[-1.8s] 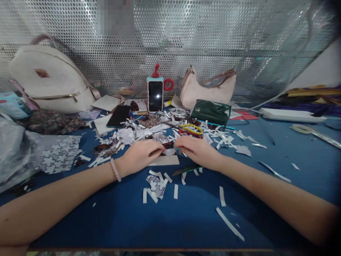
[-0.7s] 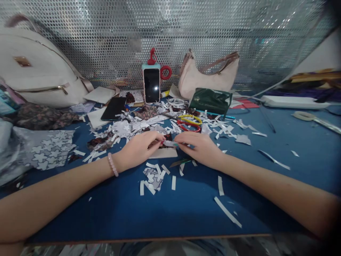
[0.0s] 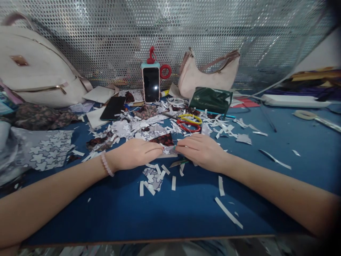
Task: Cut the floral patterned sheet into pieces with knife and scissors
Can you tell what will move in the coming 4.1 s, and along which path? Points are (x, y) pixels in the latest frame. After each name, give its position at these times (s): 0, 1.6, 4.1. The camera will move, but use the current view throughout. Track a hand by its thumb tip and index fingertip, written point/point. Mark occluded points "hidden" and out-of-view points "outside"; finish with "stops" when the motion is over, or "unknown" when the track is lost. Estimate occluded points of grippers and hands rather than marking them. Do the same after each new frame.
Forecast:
white card with floral fabric patches: (163, 144) (163, 145) (153, 143)
small lavender floral fabric piece: (169, 150) (170, 151) (163, 152)
green craft knife: (181, 161) (181, 161) (191, 163)
left hand: (156, 154)/(161, 153) (160, 156)/(162, 154) (143, 162)/(152, 159)
right hand: (182, 151)/(175, 150) (180, 151)/(174, 153) (204, 158)/(199, 163)

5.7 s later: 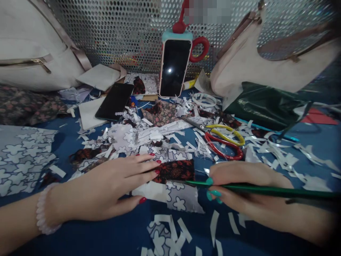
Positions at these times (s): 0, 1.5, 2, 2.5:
green craft knife: (261, 190) (267, 195) (278, 197) (289, 200)
left hand: (138, 195)/(159, 174) (137, 191)/(158, 175) (136, 189)/(157, 175) (135, 189)/(159, 175)
right hand: (208, 185)/(208, 186) (229, 189)/(212, 193) unknown

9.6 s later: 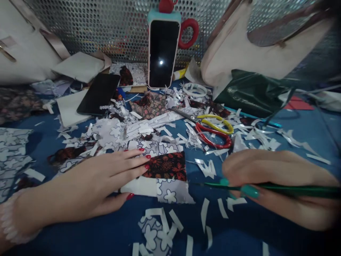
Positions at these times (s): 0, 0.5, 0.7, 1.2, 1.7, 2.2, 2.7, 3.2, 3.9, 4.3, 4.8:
white card with floral fabric patches: (159, 171) (160, 173) (160, 174) (160, 174) (145, 146) (159, 183) (163, 177) (162, 180) (154, 194) (137, 203) (159, 212)
green craft knife: (269, 188) (336, 243) hidden hidden (244, 235) (241, 242) stops
red and yellow handled scissors: (208, 128) (208, 128) (208, 128) (208, 128) (208, 128) (206, 127) (204, 123) (230, 168) (221, 185) (201, 182) (222, 194)
left hand: (125, 188)/(150, 171) (128, 192)/(150, 173) (133, 199)/(149, 172) (127, 193)/(146, 174) (84, 163)/(109, 152) (95, 164)/(101, 182) (105, 172)/(126, 162) (96, 184)/(126, 156) (85, 207)/(119, 169) (87, 203)/(101, 193) (125, 210)/(112, 214)
right hand: (250, 185)/(227, 188) (248, 207)/(239, 219) (252, 208)/(249, 223) (268, 252)/outside (231, 205)/(203, 194) (224, 130)/(214, 123) (214, 128)/(207, 124) (231, 204)/(200, 150) (218, 200)/(243, 209) (196, 201)/(216, 203) unknown

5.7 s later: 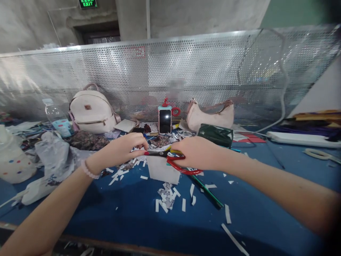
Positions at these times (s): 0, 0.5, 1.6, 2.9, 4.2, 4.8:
white card with floral fabric patches: (163, 167) (162, 167) (161, 166) (160, 152) (167, 169) (161, 165)
red and yellow handled scissors: (173, 156) (170, 156) (168, 154) (184, 152) (200, 152) (198, 152)
left hand: (147, 150)/(146, 153) (149, 149)/(145, 155) (149, 149)/(144, 155) (153, 157)/(159, 155) (157, 171)/(162, 168) (155, 164)/(154, 161)
right hand: (174, 159)/(178, 159) (171, 158)/(177, 155) (165, 158)/(176, 154) (175, 153)/(179, 152) (197, 150)/(199, 149) (197, 151)/(199, 151)

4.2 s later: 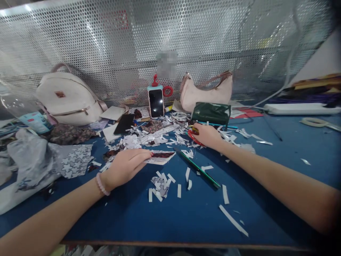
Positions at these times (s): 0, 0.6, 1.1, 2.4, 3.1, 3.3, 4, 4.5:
white card with floral fabric patches: (158, 157) (150, 155) (149, 151) (160, 159) (160, 161) stops
red and yellow handled scissors: (194, 134) (192, 134) (189, 137) (183, 149) (185, 152) (186, 152) (181, 153) (179, 152)
left hand: (147, 161)/(152, 157) (142, 155)/(141, 151) (139, 151)/(136, 139) (144, 152)/(145, 143) (148, 158)/(147, 151) (148, 159)/(147, 152) (149, 158)/(144, 156) (148, 159)/(144, 157)
right hand: (191, 132)/(194, 131) (191, 133)/(193, 132) (187, 137)/(188, 137) (171, 161)/(177, 151) (188, 152)/(195, 151) (190, 151)/(197, 152) (184, 153)/(191, 154) (185, 152)/(191, 154)

